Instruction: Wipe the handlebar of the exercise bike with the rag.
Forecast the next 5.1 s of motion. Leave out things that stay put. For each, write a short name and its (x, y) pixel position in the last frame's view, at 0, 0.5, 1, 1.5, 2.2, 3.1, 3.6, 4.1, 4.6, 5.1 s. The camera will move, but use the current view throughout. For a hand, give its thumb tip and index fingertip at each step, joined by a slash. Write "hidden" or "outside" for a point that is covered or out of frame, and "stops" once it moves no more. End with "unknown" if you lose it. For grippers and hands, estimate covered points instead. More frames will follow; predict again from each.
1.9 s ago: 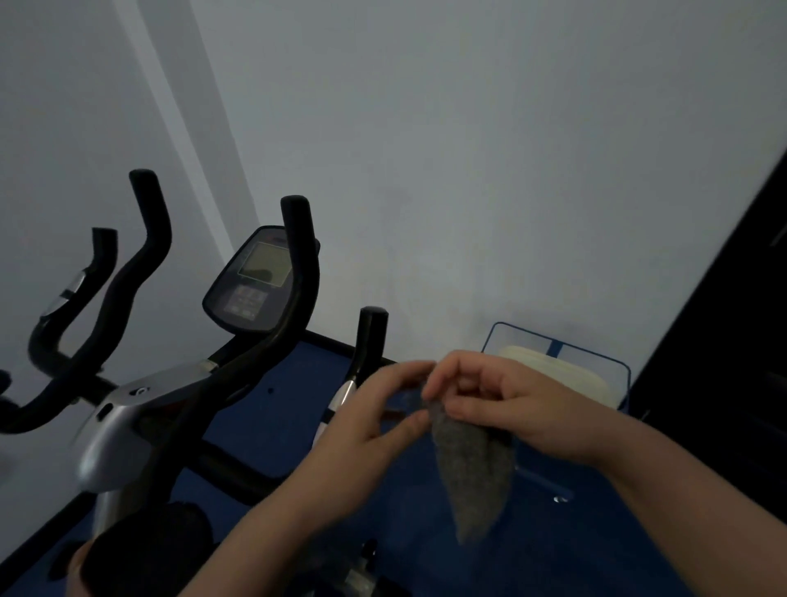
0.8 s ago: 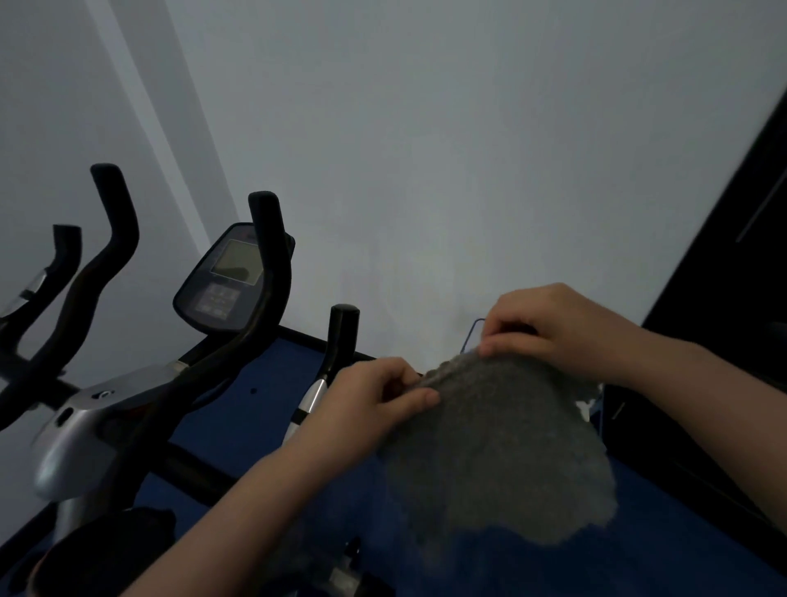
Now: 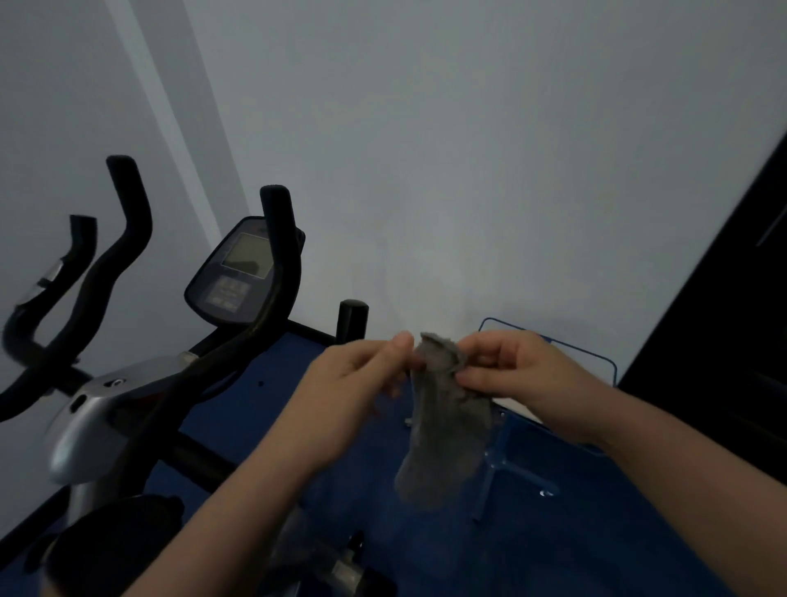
gray cloth rag: (444, 421) (469, 395) (424, 425) (419, 402) (335, 350) (348, 382) (309, 396) (313, 420) (287, 438) (287, 447)
left hand: (418, 330)/(432, 360) (427, 456)/(418, 440) (419, 387)/(429, 376) (372, 398)/(381, 359) (255, 420)/(261, 411) (325, 346)/(327, 350) (297, 339)/(302, 337) (250, 442)/(255, 443) (216, 477)/(246, 450) (197, 490)/(235, 464)
right hand: (453, 380)/(440, 372) (493, 299)/(477, 299) (457, 471)/(421, 443) (438, 386)/(454, 381) (322, 410)/(337, 366) (356, 432)/(352, 432) (313, 360)/(307, 357) (285, 401)/(299, 395) (278, 405)/(298, 414) (275, 424)/(298, 426)

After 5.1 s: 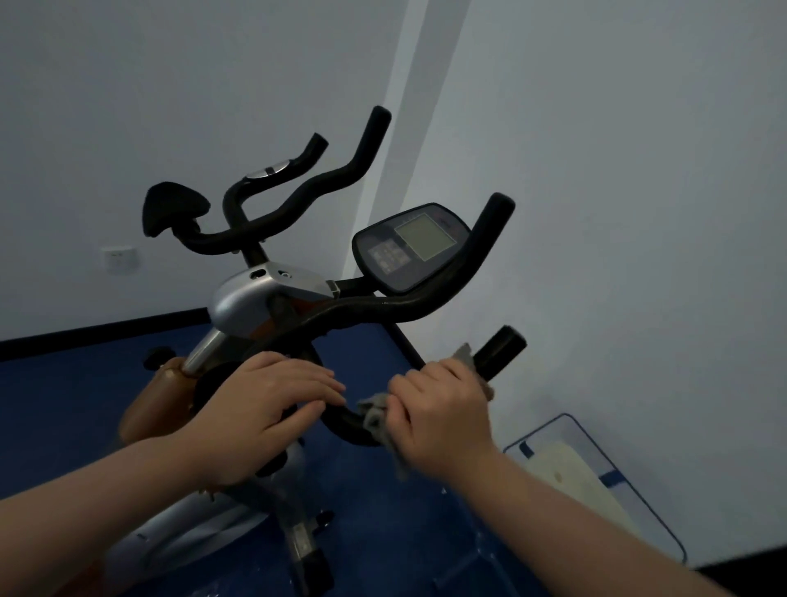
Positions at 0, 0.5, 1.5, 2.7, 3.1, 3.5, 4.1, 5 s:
gray cloth rag: (391, 414) (338, 447) (320, 403) (478, 326) (487, 332) (487, 323) (491, 318) (505, 344)
left hand: (326, 400)/(350, 398) (272, 371)/(284, 368) (268, 373)/(287, 365) (423, 376)/(390, 424) (414, 384)/(392, 428) (412, 385)/(394, 432) (403, 394)/(380, 406) (349, 377)/(344, 399)
right hand: (394, 388)/(406, 402) (351, 414)/(348, 404) (315, 413)/(330, 367) (511, 298)/(488, 338) (512, 302)/(494, 338) (525, 304)/(487, 326) (526, 289)/(501, 313) (505, 335)/(529, 332)

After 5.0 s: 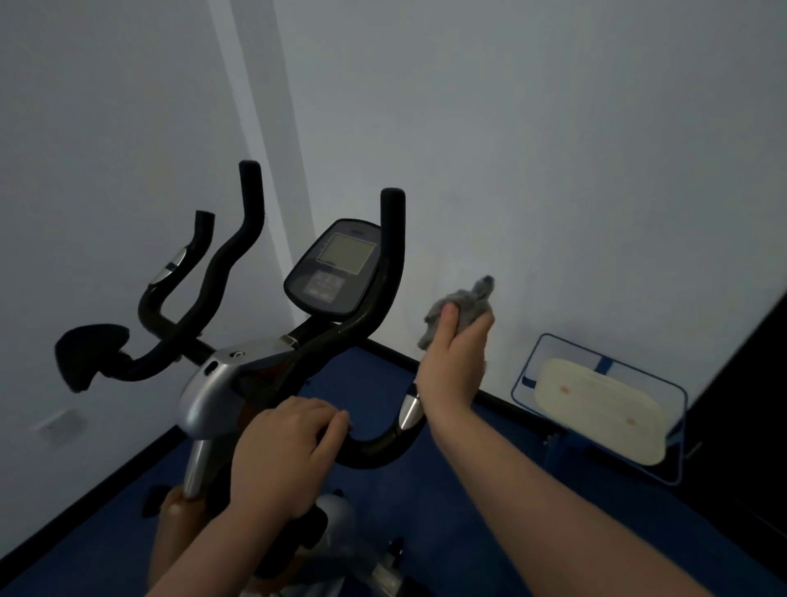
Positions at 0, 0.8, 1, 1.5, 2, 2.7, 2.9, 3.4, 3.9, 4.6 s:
gray cloth rag: (457, 310) (406, 421) (353, 474) (331, 457) (306, 413) (328, 445) (366, 466) (419, 404) (406, 416) (265, 403)
left hand: (343, 413)/(350, 433) (322, 414)/(336, 431) (286, 432)/(297, 438) (270, 434)/(287, 445) (266, 437)/(287, 448) (269, 436)/(286, 450) (271, 437)/(289, 453) (267, 440)/(291, 448) (260, 438)/(288, 442) (233, 448)/(232, 448)
right hand: (452, 303)/(471, 290) (401, 392)/(385, 374) (349, 438)/(367, 444) (312, 433)/(343, 419) (296, 423)/(316, 413) (313, 449)/(328, 413) (355, 461)/(351, 417) (407, 377)/(405, 365) (386, 418)/(378, 389) (289, 416)/(258, 410)

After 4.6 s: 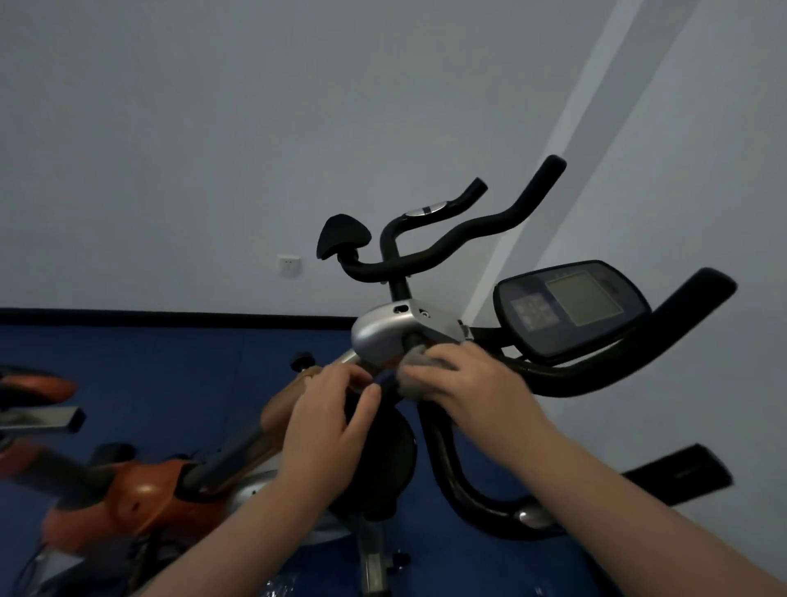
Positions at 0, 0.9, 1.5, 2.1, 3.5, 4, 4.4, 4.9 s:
gray cloth rag: (419, 372) (505, 375) (463, 354) (543, 391) (604, 336) (704, 298) (666, 329) (585, 353)
left hand: (376, 386)/(375, 384) (401, 379)/(419, 361) (448, 378)/(468, 345) (448, 386)/(468, 343) (516, 387)/(533, 348) (529, 360)/(533, 355) (515, 368)/(530, 352) (513, 365)/(528, 355)
right hand: (427, 399)/(411, 372) (511, 362)/(509, 337) (468, 368)/(467, 342) (559, 376)/(557, 355) (597, 348)/(584, 342) (747, 275)/(738, 253) (676, 301)/(669, 276) (588, 354)/(573, 340)

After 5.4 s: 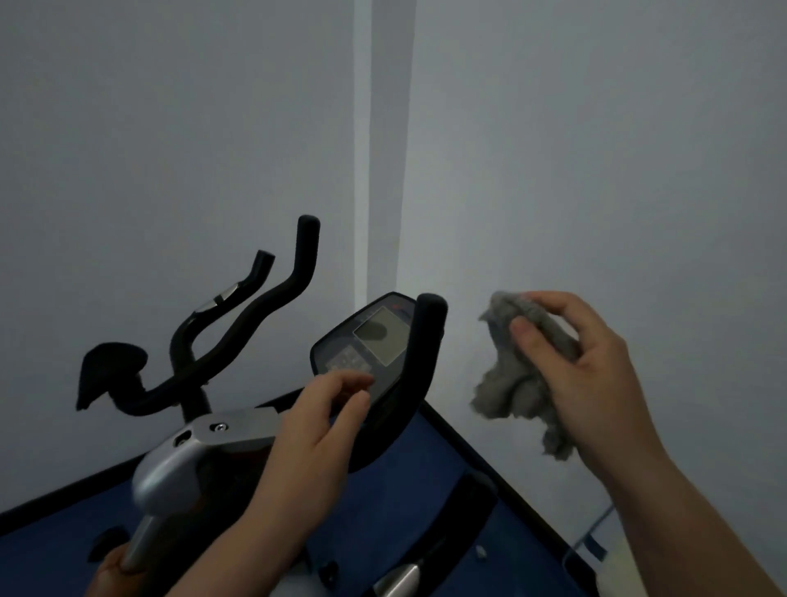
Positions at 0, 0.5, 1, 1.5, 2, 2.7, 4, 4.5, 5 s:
gray cloth rag: (521, 369) (460, 369) (457, 340) (455, 334) (448, 332) (445, 401) (459, 391) (459, 384) (464, 333)
left hand: (360, 394)/(375, 383) (390, 415)/(400, 383) (389, 422)/(396, 385) (391, 431)/(395, 390) stops
right hand: (511, 316)/(509, 303) (456, 357)/(465, 350) (446, 330)/(453, 315) (456, 293)/(446, 274) (456, 291)/(434, 281) (438, 381)/(440, 348) (450, 361)/(469, 330) (457, 347)/(459, 323) (463, 294)/(456, 266)

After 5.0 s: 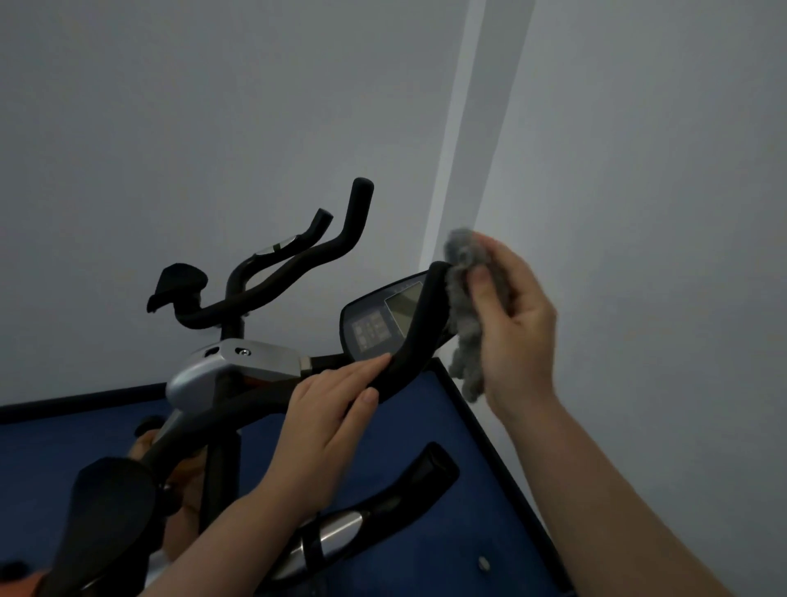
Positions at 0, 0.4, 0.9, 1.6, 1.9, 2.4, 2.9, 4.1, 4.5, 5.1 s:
gray cloth rag: (469, 310) (466, 358) (476, 320) (433, 396) (451, 325) (447, 349) (441, 375) (460, 322) (500, 355) (395, 349)
left hand: (370, 389)/(390, 354) (372, 388)/(394, 353) (369, 388)/(391, 354) (369, 389)/(391, 354) (368, 389)/(391, 354) (370, 391)/(391, 356) (371, 394)/(392, 357) (371, 389)/(392, 356) (362, 394)/(385, 357) (254, 446)/(271, 367)
right hand: (476, 268)/(475, 237) (480, 315)/(479, 293) (487, 276)/(482, 255) (428, 374)/(444, 340) (457, 291)/(484, 258) (456, 308)/(470, 281) (435, 350)/(444, 325) (465, 275)/(447, 259) (499, 304)/(510, 285) (386, 340)/(383, 318)

